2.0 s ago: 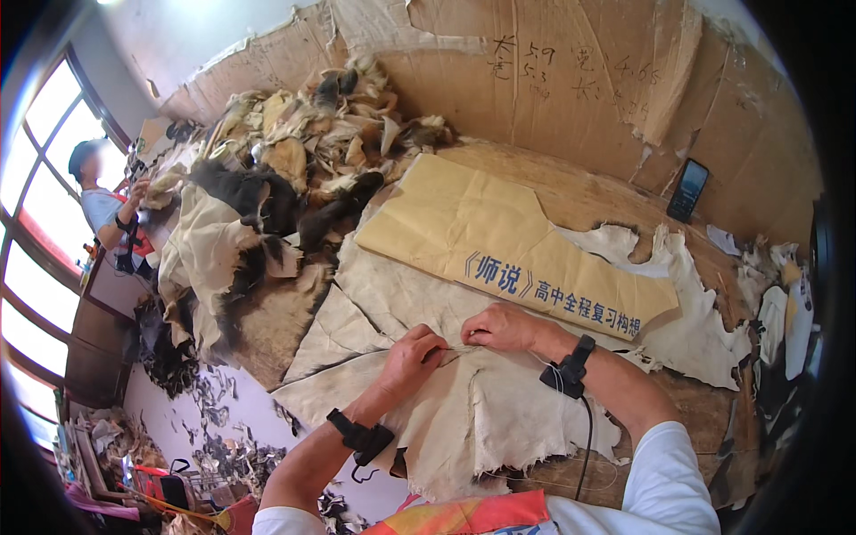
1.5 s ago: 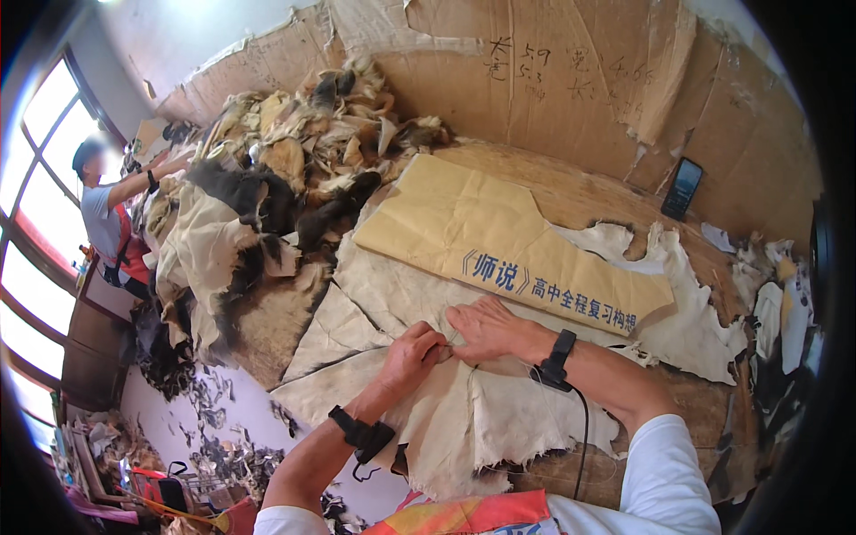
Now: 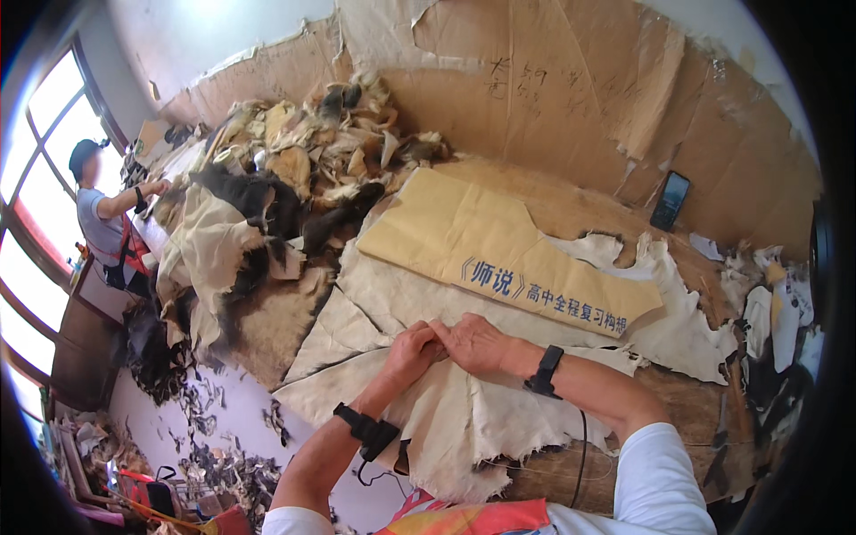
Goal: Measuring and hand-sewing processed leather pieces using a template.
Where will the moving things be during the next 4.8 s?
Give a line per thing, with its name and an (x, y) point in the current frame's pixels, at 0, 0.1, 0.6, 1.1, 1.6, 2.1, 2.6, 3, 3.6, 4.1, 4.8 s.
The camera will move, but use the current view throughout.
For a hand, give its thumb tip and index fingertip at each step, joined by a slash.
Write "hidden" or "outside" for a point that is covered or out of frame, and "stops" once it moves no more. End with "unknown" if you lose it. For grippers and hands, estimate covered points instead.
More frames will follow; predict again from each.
cream leather hide panel: (455, 399) (456, 400) (454, 401) (465, 393) (472, 391) (470, 391) (468, 391) (467, 390) stops
needle with white thread: hidden hidden hidden (503, 366) (622, 376) (491, 357) (495, 373) (452, 438) (423, 450) (450, 391) (465, 396)
right hand: (450, 349)/(442, 331) (450, 348)/(440, 329) (447, 355)/(444, 354) (522, 349)/(526, 352) (674, 364)/(676, 366) (501, 362)/(506, 355) (505, 385)/(508, 387) (468, 465)/(467, 462) (422, 514)/(418, 506) (465, 406)/(469, 408) (472, 430)/(472, 430)

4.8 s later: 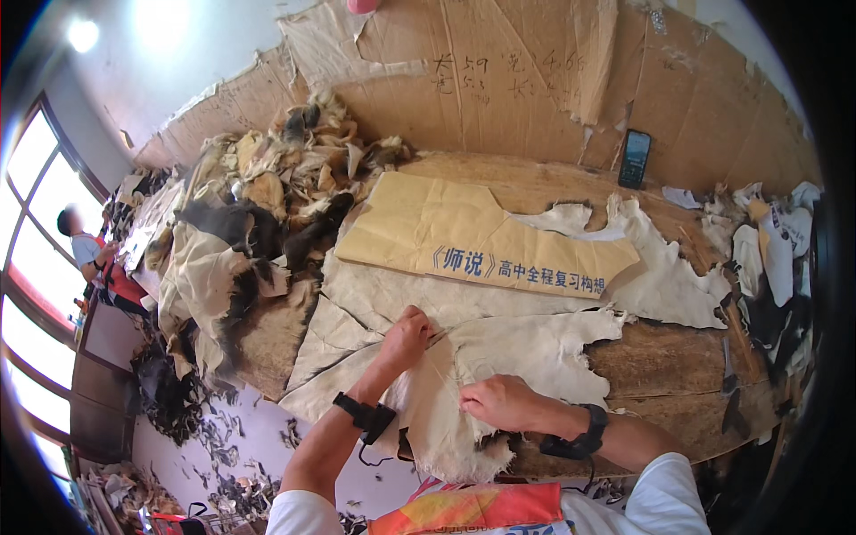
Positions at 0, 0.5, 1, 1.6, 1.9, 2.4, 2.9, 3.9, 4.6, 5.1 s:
cream leather hide panel: (459, 366) (456, 381) (461, 366) (457, 365) (457, 364) (462, 366) (461, 368) (461, 366) (437, 368) (437, 368)
needle with white thread: (453, 376) (408, 365) (454, 375) (408, 317) (449, 365) (539, 347) (444, 335) (440, 336) (464, 336) (465, 307)
left hand: (425, 329)/(426, 329) (427, 324)/(430, 324) (431, 342)/(425, 329) (428, 321)/(430, 326) (425, 330)/(422, 322) (426, 329)/(424, 328) (430, 328)/(430, 327) (438, 328)/(435, 322) (384, 409)/(383, 418) (302, 453)/(296, 443)
right hand: (465, 407)/(467, 408) (418, 350)/(420, 350) (464, 403)/(470, 404) (428, 312)/(429, 318) (463, 383)/(466, 383) (560, 355)/(558, 364) (452, 339)/(460, 337) (444, 324)/(444, 335) (476, 335)/(468, 335) (481, 302)/(478, 306)

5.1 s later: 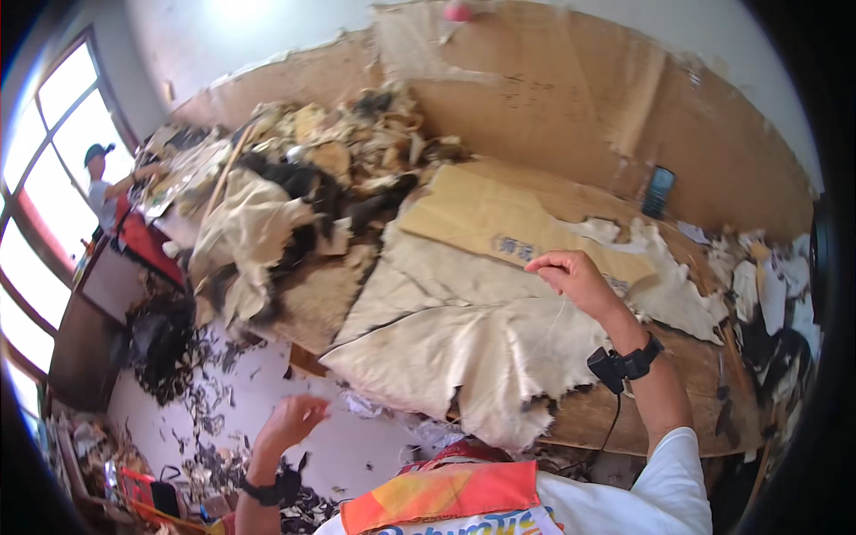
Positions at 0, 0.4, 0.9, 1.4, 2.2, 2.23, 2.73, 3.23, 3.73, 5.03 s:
cream leather hide panel: (475, 345) (447, 360) (434, 377) (441, 362) (443, 363) (442, 363) (441, 371) stops
needle with white thread: (524, 278) (403, 319) (408, 329) (410, 310) (410, 322) (413, 322) (361, 339) stops
left hand: (329, 417)/(322, 407) (352, 362)/(340, 352) (339, 360)/(326, 365) (347, 347)/(332, 345) (340, 328)/(335, 328) (340, 334)/(335, 334) (344, 347)/(342, 342) (352, 357)/(349, 346) stops
right hand: (539, 275)/(534, 279) (409, 319)/(409, 315) (411, 329)/(415, 325) (421, 309)/(415, 309) (414, 325)/(416, 322) (419, 323)/(421, 321) (368, 338)/(369, 335) (369, 349)/(369, 338) (367, 346)/(368, 339) (368, 338)/(372, 333)

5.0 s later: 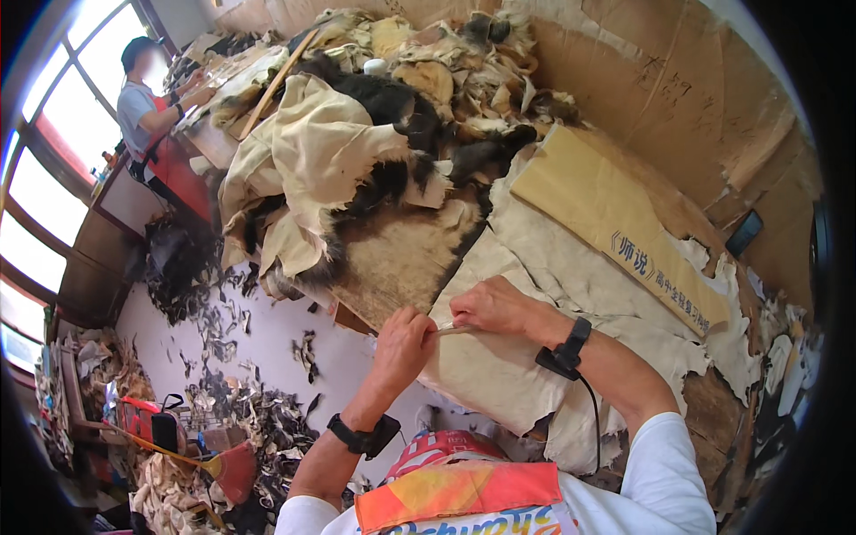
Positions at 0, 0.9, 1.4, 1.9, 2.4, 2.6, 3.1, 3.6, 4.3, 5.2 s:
cream leather hide panel: (515, 365) (516, 367) (555, 319) (572, 324) (568, 322) (564, 322) (561, 322) (566, 323) (564, 325) (547, 327)
needle with white thread: (449, 326) (443, 333) hidden hidden hidden hidden hidden hidden hidden (487, 331)
left hand: (430, 335)/(428, 329) (429, 339)/(430, 331) (419, 336)/(418, 334) (407, 329)/(406, 327) (400, 318)/(400, 314) (393, 311)/(395, 308) (385, 312)/(395, 307) (400, 315)/(407, 309) stops
right hand: (458, 320)/(464, 314) (451, 332)/(453, 309) (439, 330)/(439, 311) (427, 326)/(428, 310) (410, 327)/(405, 312) (409, 323)/(405, 307) (408, 331)/(413, 324) (408, 336)/(413, 333) (399, 311)/(404, 313) (497, 343)/(496, 337)

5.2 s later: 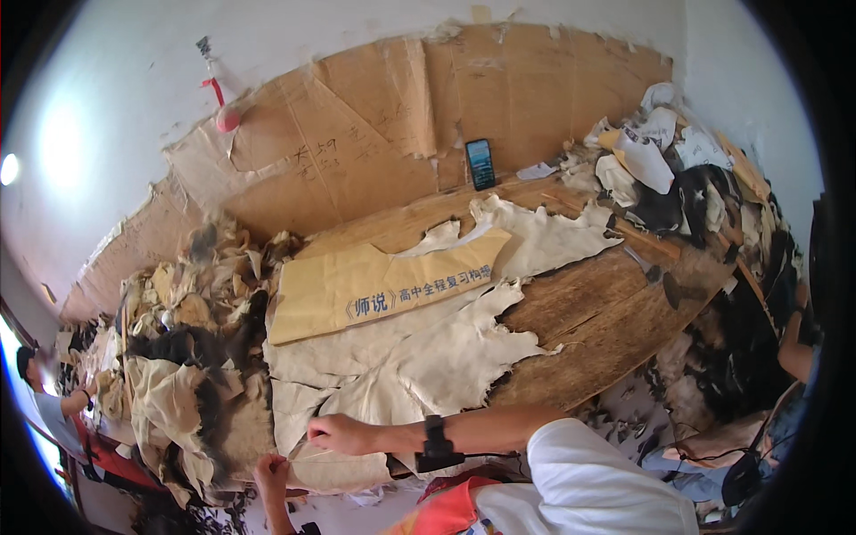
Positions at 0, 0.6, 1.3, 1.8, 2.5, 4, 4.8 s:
needle with white thread: (302, 441) (421, 427) (334, 453) (332, 483) (290, 530) (321, 487) (311, 466)
left hand: (285, 465)/(282, 461) (299, 459)/(296, 458) (300, 463)/(296, 460) (299, 463)/(297, 462) (302, 464)/(299, 462) (300, 455)/(297, 455) (278, 457)/(277, 449)
right hand: (313, 443)/(315, 440) (435, 389)/(436, 389) (344, 452)/(342, 445) (336, 483)/(346, 481) outside (331, 492)/(339, 491) (314, 467)/(324, 464)

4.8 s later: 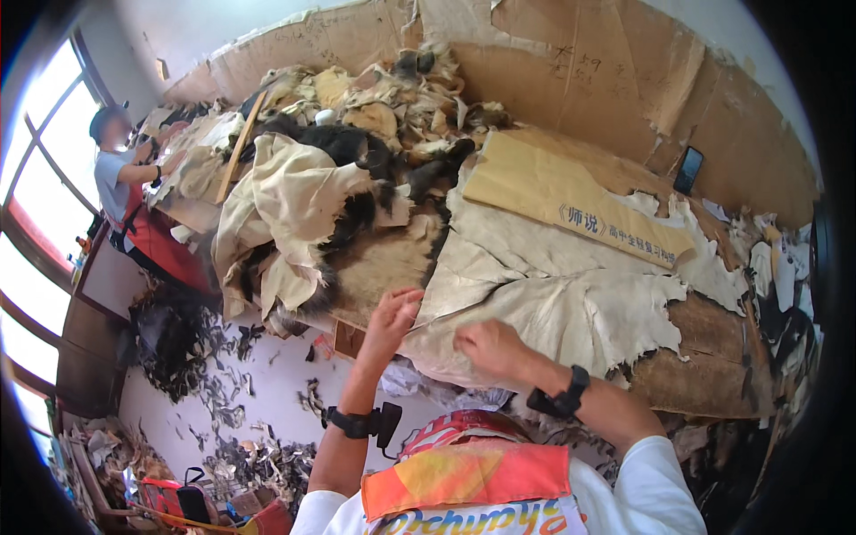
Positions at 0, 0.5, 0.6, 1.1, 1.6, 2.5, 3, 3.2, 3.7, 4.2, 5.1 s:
needle with white thread: (449, 340) (446, 413) (426, 391) (446, 369) (514, 309) (424, 314) (665, 330) (719, 329) (726, 333) hidden hidden
tan paper template with blue Chinese lettering: (575, 195) (575, 195) (575, 195) (575, 195) (575, 195) (575, 195) (575, 195) (575, 195) (575, 195) (575, 195) (555, 204)
left hand: (420, 314)/(419, 304) (424, 318)/(421, 314) (426, 315)/(423, 311) (428, 318)/(423, 311) (426, 326)/(424, 313) (422, 343)/(428, 326) (404, 337)/(409, 320) (457, 330)/(459, 307) (578, 362)/(576, 322) (529, 340)/(518, 303) (538, 347)/(521, 310)
right hand: (456, 342)/(462, 343) (463, 446)/(460, 449) (438, 416)/(436, 419) (464, 382)/(469, 384) (527, 310)/(529, 309) (424, 313)/(422, 322) (659, 312)/(654, 318) (775, 288)/(773, 292) (736, 324)/(738, 319) (688, 199)/(690, 199) (583, 195)/(589, 196)

